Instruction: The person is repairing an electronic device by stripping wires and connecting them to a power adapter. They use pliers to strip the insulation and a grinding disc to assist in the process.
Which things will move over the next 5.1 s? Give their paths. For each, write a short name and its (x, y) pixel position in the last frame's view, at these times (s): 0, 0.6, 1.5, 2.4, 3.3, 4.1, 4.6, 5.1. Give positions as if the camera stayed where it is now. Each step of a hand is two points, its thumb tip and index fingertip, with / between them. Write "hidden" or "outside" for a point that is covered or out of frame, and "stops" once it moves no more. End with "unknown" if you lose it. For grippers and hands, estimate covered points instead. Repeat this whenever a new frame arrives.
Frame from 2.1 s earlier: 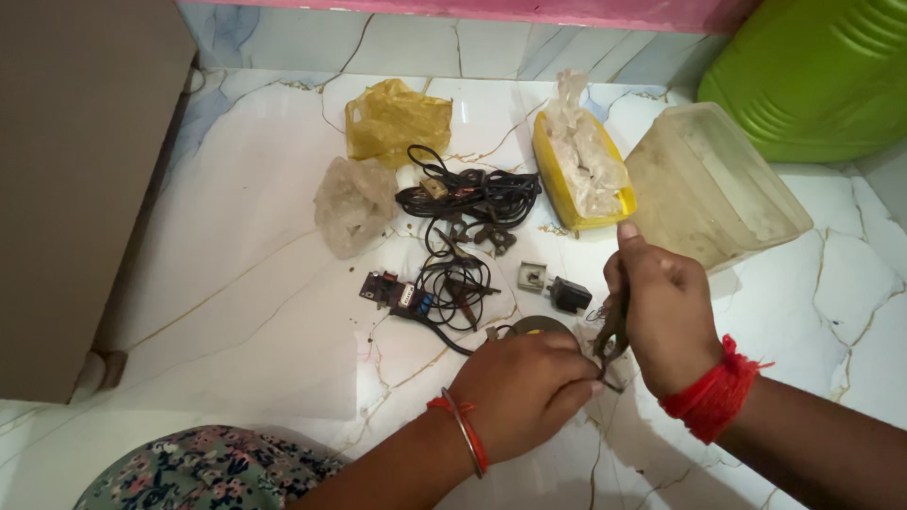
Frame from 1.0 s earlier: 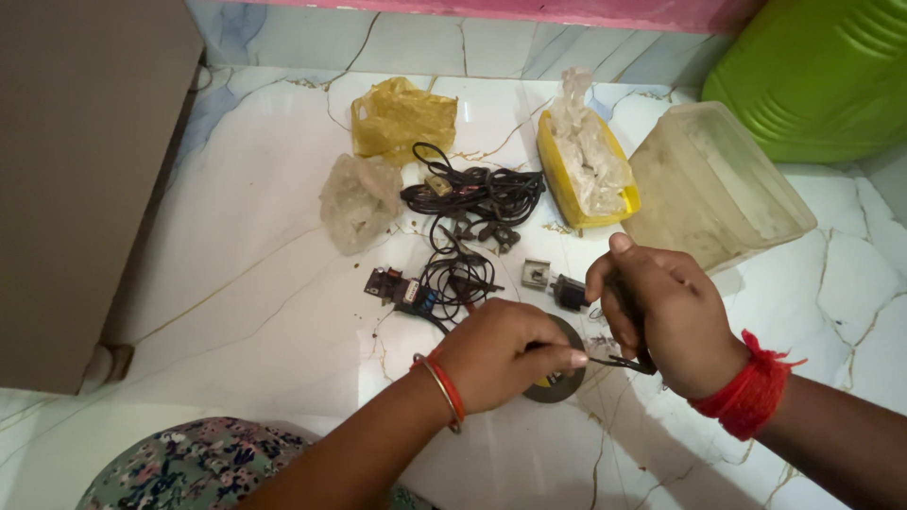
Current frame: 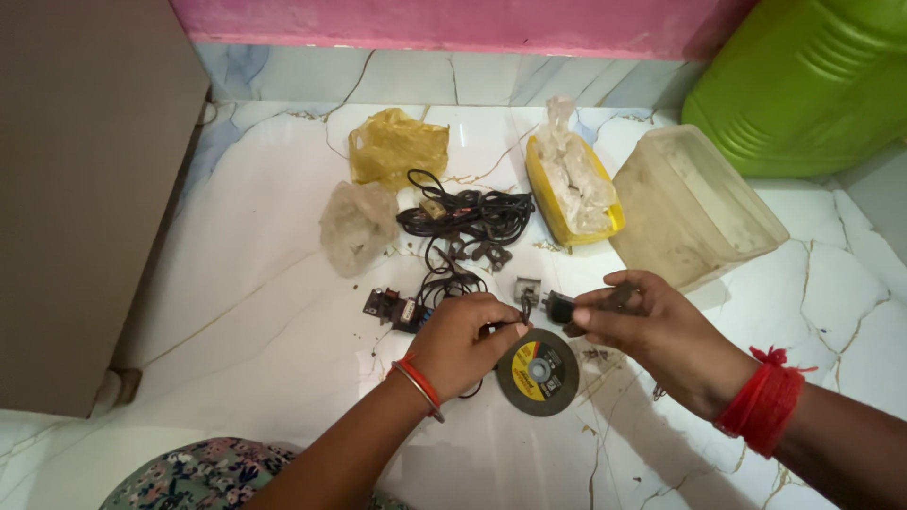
small rusty metal cutter: (601, 307) (578, 305) (586, 338) (530, 346) hidden (527, 346) stops
red-handled pliers: hidden hidden hidden hidden (468, 293) (587, 308) (624, 361) (607, 374)
thin tangled black cable: (451, 283) (449, 282) (451, 273) (434, 266) (445, 269) (431, 261) (451, 278) (449, 286)
left hand: (521, 331)/(518, 327) (511, 331)/(512, 329) (496, 314)/(494, 314) (472, 344)/(469, 284) (455, 299)/(418, 246) (475, 314)/(481, 291) (505, 330)/(507, 314) (529, 340)/(527, 332)
right hand: (590, 314)/(595, 287) (582, 333)/(587, 279) (575, 362)/(587, 314) (533, 360)/(525, 305) (484, 340)/(485, 290) (582, 337)/(583, 270) (619, 378)/(608, 298) (612, 383)/(601, 328)

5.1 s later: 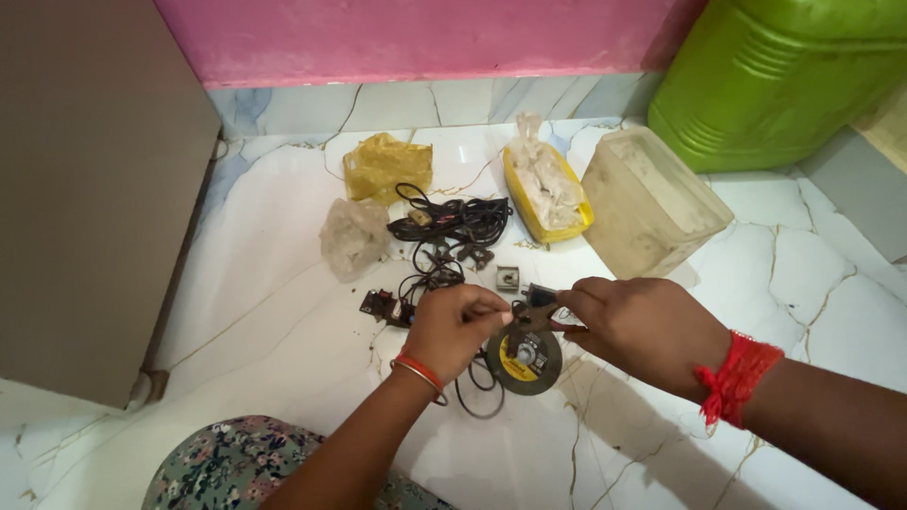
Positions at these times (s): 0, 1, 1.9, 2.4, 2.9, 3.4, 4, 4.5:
red-handled pliers: (548, 319) (558, 319) (558, 321) (572, 320) (568, 322) (573, 318) (569, 323) (565, 330)
left hand: (506, 318)/(505, 312) (520, 326)/(521, 325) (530, 319)/(527, 315) (529, 317)/(525, 315) (536, 325)/(533, 323) (531, 321)/(530, 318) (531, 325)/(530, 322) (534, 329)/(533, 327)
right hand: (570, 341)/(561, 297) (578, 344)/(571, 301) (573, 340)/(569, 318) (568, 324)/(592, 327) (574, 325)/(596, 333) (583, 322)/(591, 331) (582, 324)/(588, 330) (570, 336)/(590, 340)

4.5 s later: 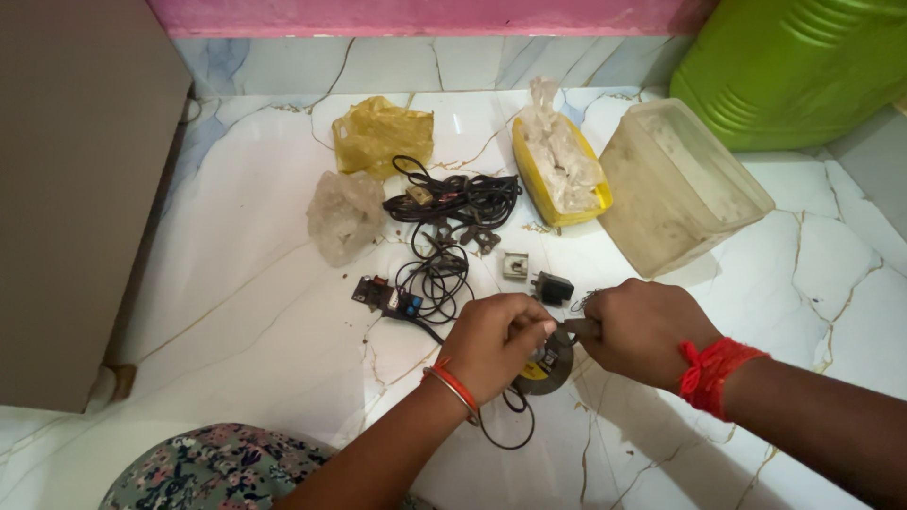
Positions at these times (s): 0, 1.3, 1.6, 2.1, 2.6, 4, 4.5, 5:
red-handled pliers: (582, 329) (585, 322) (693, 272) (598, 299) (585, 319) (576, 317) (589, 337) (577, 329)
left hand: (549, 328)/(547, 324) (552, 343)/(545, 342) (524, 326)/(522, 328) (530, 315)/(527, 314) (540, 323)/(536, 320) (534, 312)/(532, 309) (544, 326)/(539, 322) (536, 320)/(532, 317)
right hand: (589, 336)/(611, 341) (600, 322)/(615, 329) (695, 274)/(705, 283) (597, 303)/(622, 313) (601, 319)/(607, 322) (569, 335)/(585, 316) (571, 366)/(614, 348) (564, 345)/(591, 361)

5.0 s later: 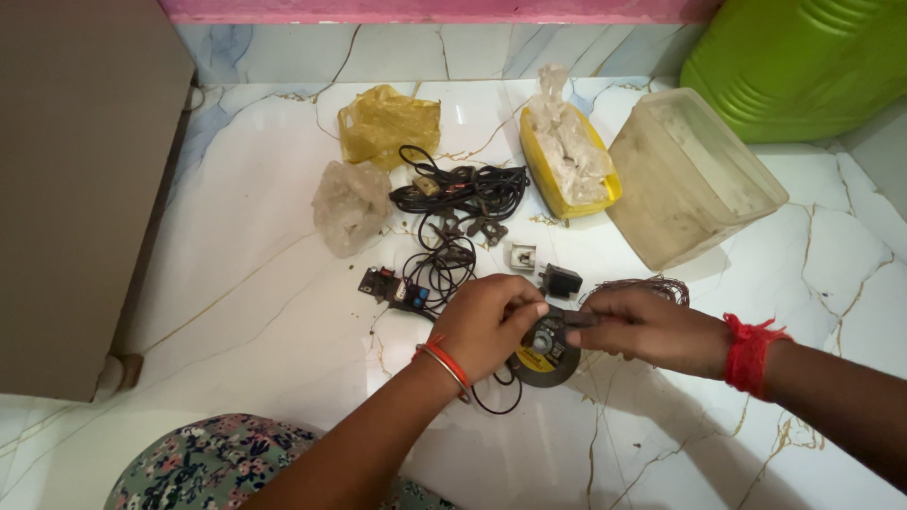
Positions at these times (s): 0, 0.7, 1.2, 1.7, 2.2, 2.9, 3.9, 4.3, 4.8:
red-handled pliers: (584, 320) (600, 299) (613, 366) (709, 330) (777, 353) (820, 386) (866, 394) outside hidden
thin tangled black cable: (441, 265) (443, 250) (442, 269) (465, 267) (452, 260) (464, 269) (557, 211) outside hidden
left hand: (543, 311)/(538, 308) (502, 282)/(493, 286) (419, 224)/(420, 233) (466, 260)/(470, 245) (455, 271)/(456, 253) (448, 292)/(425, 249) (545, 262)/(536, 245) outside outside
right hand: (571, 336)/(598, 353) (584, 315)/(610, 306) (608, 391)/(621, 359) (673, 333)/(703, 342) (744, 370)/(738, 363) (785, 397)/(783, 395) (830, 407)/(797, 309) outside unknown

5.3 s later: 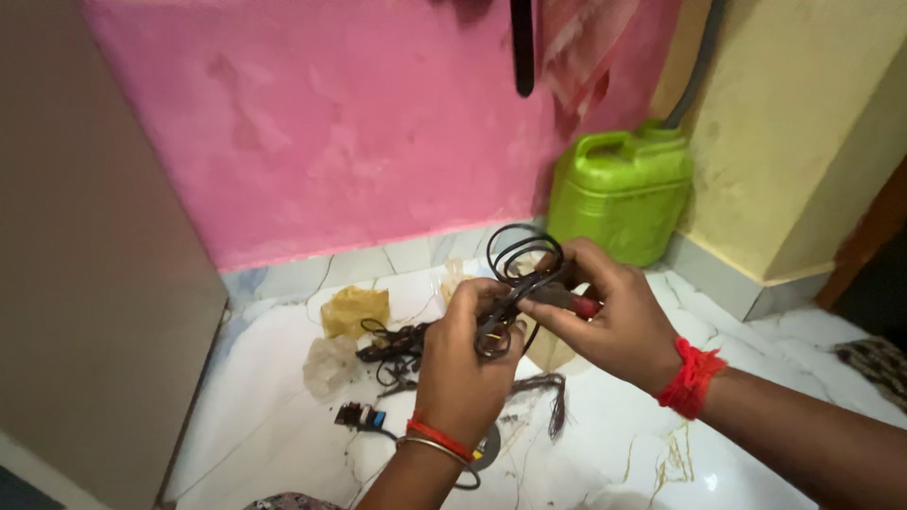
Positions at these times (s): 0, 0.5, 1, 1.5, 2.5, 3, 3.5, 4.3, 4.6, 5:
red-handled pliers: (565, 300) (667, 155) outside (898, 184) (476, 366) (479, 397) (476, 399) (482, 396) (480, 397) (474, 402)
thin tangled black cable: (519, 276) (590, 152) outside (894, 197) (354, 360) (387, 380) (375, 339) stops
short thick black cable piece: (390, 435) (390, 435) (390, 435) (390, 435) (390, 435) (390, 435) (390, 435) (394, 427) (386, 386) (390, 374)
left hand: (521, 323)/(502, 285) (554, 201)/(536, 177) outside/(864, 79) (808, 309)/(773, 199) (359, 353)/(352, 343) (396, 396)/(401, 393) (363, 403)/(364, 397) (373, 416)/(378, 417) (391, 378)/(395, 362) (392, 348)/(397, 341)
right hand: (529, 308)/(539, 265) (604, 177)/(597, 149) outside/(844, 94) (838, 203)/(766, 187) (472, 340)/(469, 350) (458, 400)/(462, 409) (456, 400)/(460, 409) (471, 385)/(472, 394) (467, 387)/(469, 397) (474, 379)/(467, 400)

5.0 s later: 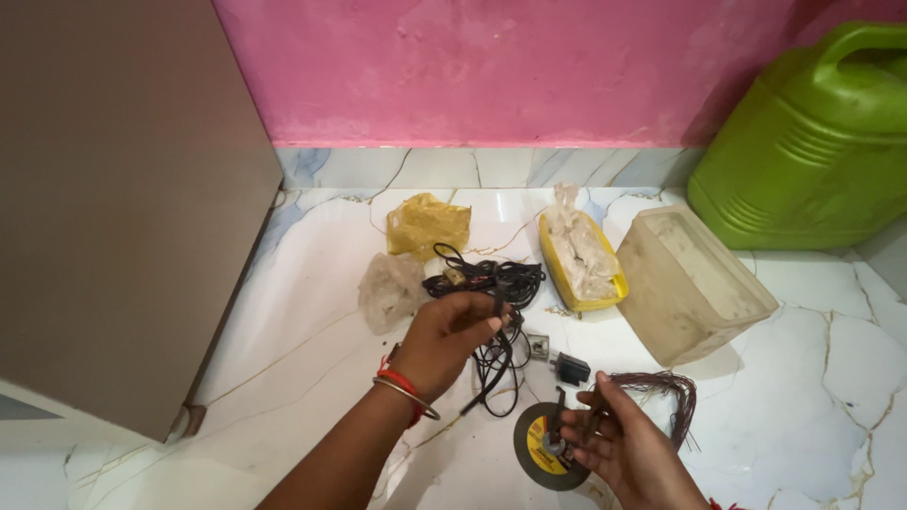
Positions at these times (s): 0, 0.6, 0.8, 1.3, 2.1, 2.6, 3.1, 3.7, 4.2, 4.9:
red-handled pliers: (595, 411) (594, 406) (597, 405) (601, 407) (592, 407) (601, 402) (583, 399) (584, 399) (621, 398) (583, 410)
short thick black cable piece: (495, 371) (520, 331) (534, 350) (425, 338) (436, 347) (528, 370) (528, 361) (520, 360) (476, 331) (515, 344)
left hand: (496, 324)/(502, 311) (512, 340)/(522, 330) (517, 358)/(532, 347) (527, 383)/(549, 377) (532, 397)/(552, 382) (519, 383)/(505, 383) (495, 379)/(499, 380) (500, 378)/(500, 368) (473, 350)/(465, 352) (496, 315)/(497, 336)
right hand: (602, 380)/(582, 401) (612, 373)/(564, 399) (626, 370)/(576, 398) (631, 373)/(595, 406) (614, 375)/(587, 416) (623, 372)/(590, 411) (604, 383)/(569, 419) (597, 383)/(571, 416) (651, 371)/(608, 403) (611, 380)/(571, 427)

